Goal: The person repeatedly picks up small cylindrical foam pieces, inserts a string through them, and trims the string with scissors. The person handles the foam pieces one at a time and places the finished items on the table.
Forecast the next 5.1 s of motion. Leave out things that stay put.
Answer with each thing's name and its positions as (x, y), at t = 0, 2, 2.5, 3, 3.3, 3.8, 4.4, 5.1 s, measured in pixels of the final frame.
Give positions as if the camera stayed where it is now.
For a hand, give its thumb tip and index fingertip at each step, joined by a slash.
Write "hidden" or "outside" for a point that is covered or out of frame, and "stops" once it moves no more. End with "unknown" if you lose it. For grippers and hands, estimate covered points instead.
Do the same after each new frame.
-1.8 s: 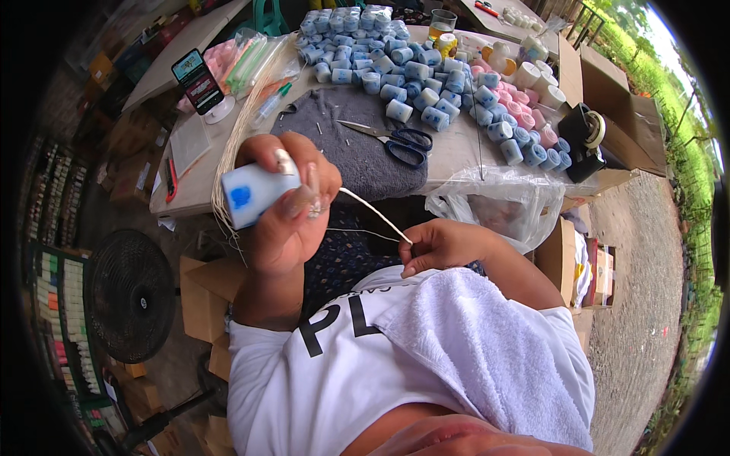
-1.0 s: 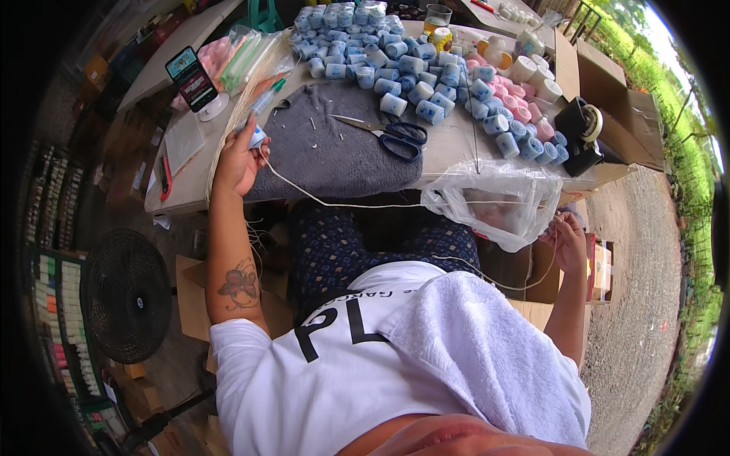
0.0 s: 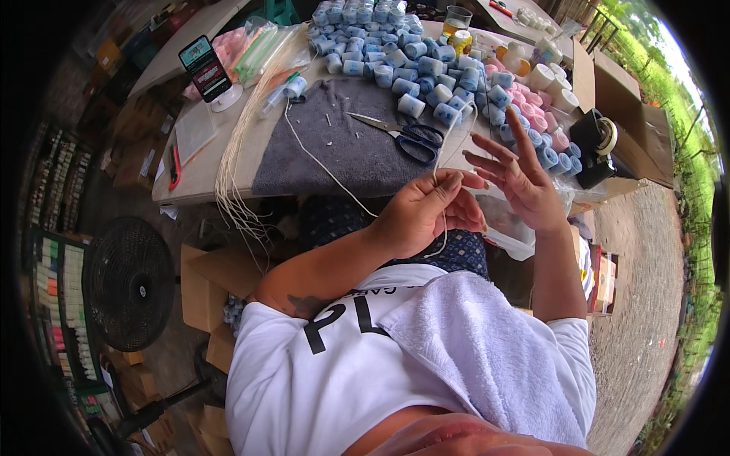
blue and white cylinder: (446, 114) (404, 156) (402, 167) (405, 170) (414, 177) (409, 170) (411, 170) (391, 162)
long white string: (436, 182) (418, 211) (390, 254) (397, 252) stops
left hand: (450, 178)/(479, 183) (386, 151)/(407, 142) (382, 158)/(409, 151) (396, 174)/(402, 148) (408, 184)/(408, 151) (406, 179)/(400, 144) (402, 175)/(405, 149) (396, 170)/(387, 133)

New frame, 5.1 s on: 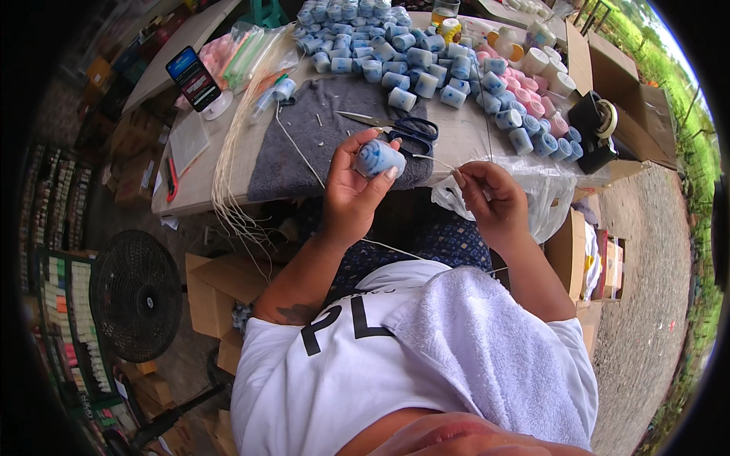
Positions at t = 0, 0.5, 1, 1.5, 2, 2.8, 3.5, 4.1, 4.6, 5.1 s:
blue and white cylinder: (380, 160) (377, 166) (376, 172) (387, 181) (395, 183) (399, 176) (401, 174) (374, 216) (358, 163) (364, 186)
long white string: (394, 249) (393, 250) (390, 249) (409, 246) (409, 243) (412, 248) (412, 254) (403, 199) (368, 225) (397, 180)
left hand: (388, 167)/(375, 129) (412, 187)/(411, 175) (405, 191)/(393, 157) (411, 192)/(393, 154) (412, 193)/(408, 158) (419, 214)/(382, 126) (428, 195)/(413, 141) (388, 235)/(393, 207) (386, 185)/(378, 112) (385, 206)/(382, 166)
right hand: (457, 183)/(457, 177) (456, 197)/(455, 188) (479, 196)/(484, 189) (453, 218)/(457, 207) (445, 218)/(449, 206) (443, 192)/(440, 171) (421, 174)/(414, 161) (448, 154)/(440, 147) (476, 154)/(467, 142) (491, 168)/(488, 158)

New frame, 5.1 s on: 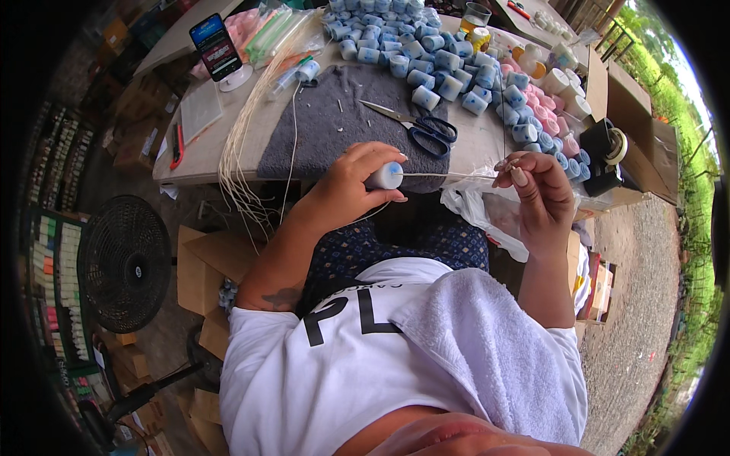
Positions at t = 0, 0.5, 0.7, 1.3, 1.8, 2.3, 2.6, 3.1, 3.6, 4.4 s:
blue and white cylinder: (387, 176) (364, 124) stops
long white string: (422, 174) (390, 206) (394, 232) (388, 229) (392, 225) (391, 225) (388, 226) (388, 226) (393, 228) (397, 229)
left hand: (400, 200)/(403, 159) (373, 136)/(365, 102) (421, 163)/(428, 126) (421, 145)/(420, 142) (431, 155)/(431, 147) (416, 144)/(413, 142) (408, 141)/(407, 140) (408, 138)/(402, 142) (407, 137)/(399, 141) (404, 178)/(401, 178)
right hand: (514, 177)/(512, 166) (451, 155)/(446, 156) (449, 153)/(444, 155) (435, 153)/(430, 154) (446, 146)/(442, 143) (426, 160)/(422, 161) (417, 153)/(413, 149) (418, 154)/(414, 150) (418, 152)/(420, 141) (420, 194)/(412, 183)

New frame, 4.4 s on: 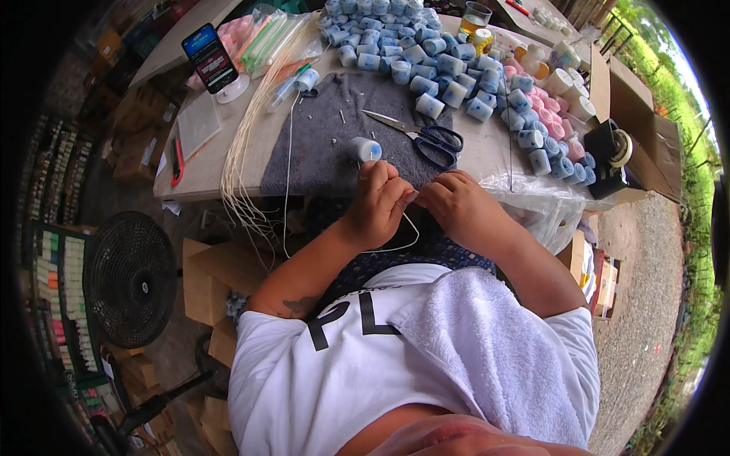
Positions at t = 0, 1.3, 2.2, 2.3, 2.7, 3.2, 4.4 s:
blue and white cylinder: (364, 149) (393, 148) (382, 163) (384, 161) (376, 161) (382, 155) (395, 154)
long white string: (405, 245) (387, 239) (399, 256) (401, 255) (397, 257) (396, 240) (401, 247)
blue-handled scissors: (415, 133) (415, 133) (415, 133) (415, 136) (421, 131) (625, 206) (473, 144)
left hand: (411, 193)/(408, 193) (410, 178)/(393, 121) (402, 187)/(388, 140) (403, 186)/(387, 142) (399, 181)/(379, 139) (396, 165)/(386, 143) (412, 165)/(401, 146)
right hand: (427, 209)/(419, 198) (394, 194)/(402, 196) (445, 155)/(445, 146) (439, 152)/(440, 140) (446, 149)/(452, 141) (511, 197)/(517, 146) (445, 195)/(439, 158)

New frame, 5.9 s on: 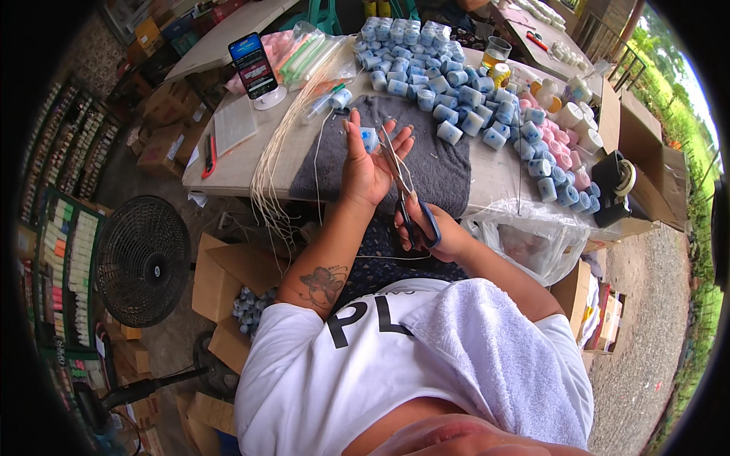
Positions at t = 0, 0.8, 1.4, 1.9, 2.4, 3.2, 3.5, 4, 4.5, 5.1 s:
blue and white cylinder: (448, 132) (448, 132) (449, 133) (424, 138) (413, 175) (423, 178) (421, 169) (440, 177) (414, 158) (403, 126)
long white string: (394, 258) (383, 256) (412, 257) (421, 253) (409, 252) (410, 252) (408, 251) (428, 246) (501, 188) (490, 177)
blue-handled scissors: (405, 196) (441, 155) stops
left hand: (343, 124)/(354, 112) (213, 289)/(218, 289) (441, 143)/(434, 112) (410, 132)/(423, 126) (386, 165)/(410, 150) (406, 177)/(417, 150) (412, 176)/(408, 138) (450, 199)/(422, 129) (419, 174)/(420, 119) (427, 114)/(443, 94)
right hand: (406, 196)/(400, 224) (406, 187)/(407, 170) (488, 197)/(480, 196) (486, 195)/(488, 195) (458, 201)/(466, 198) (454, 203)/(459, 196) (463, 200)/(468, 185) (460, 202)/(466, 183) (663, 259)/(656, 249) (689, 286)/(701, 249)

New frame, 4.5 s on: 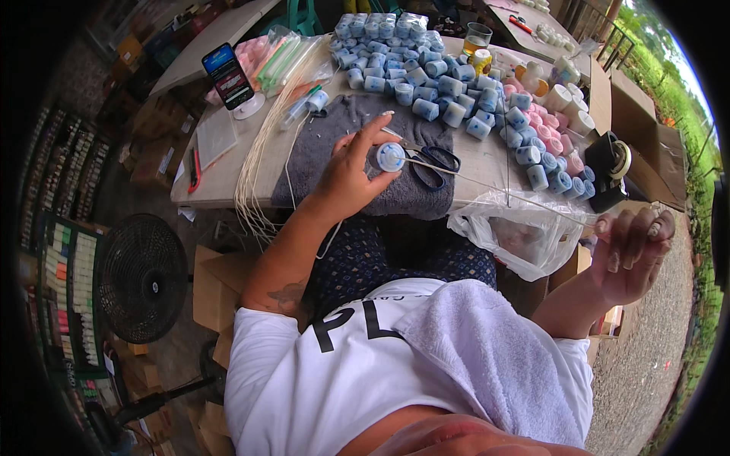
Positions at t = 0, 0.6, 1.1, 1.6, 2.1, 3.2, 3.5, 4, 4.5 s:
blue and white cylinder: (388, 157) (374, 125) (364, 103) (364, 103) (364, 103) (364, 103) (364, 103) hidden hidden
blue and white cylinder: (425, 109) (425, 109) (412, 117) (401, 158) (408, 161) (426, 175) (450, 204) (371, 104) hidden
long white string: (479, 182) (472, 169) (465, 156) (412, 124) (412, 123) (411, 122) (411, 122) (515, 158) (488, 178)
left hand: (395, 174)/(389, 117) (403, 108)/(418, 86) (399, 112)/(413, 111) (374, 152)/(405, 148) (391, 165)/(403, 147) (432, 197)/(418, 147) (457, 214)/(459, 173) (374, 110)/(369, 89) (407, 88)/(391, 74)
right hand: (663, 249)/(655, 239) (692, 271)/(703, 230) (500, 201)/(506, 193) (445, 201)/(454, 193) (438, 200)/(444, 181) (446, 210)/(456, 177) (470, 207)/(474, 188) unknown

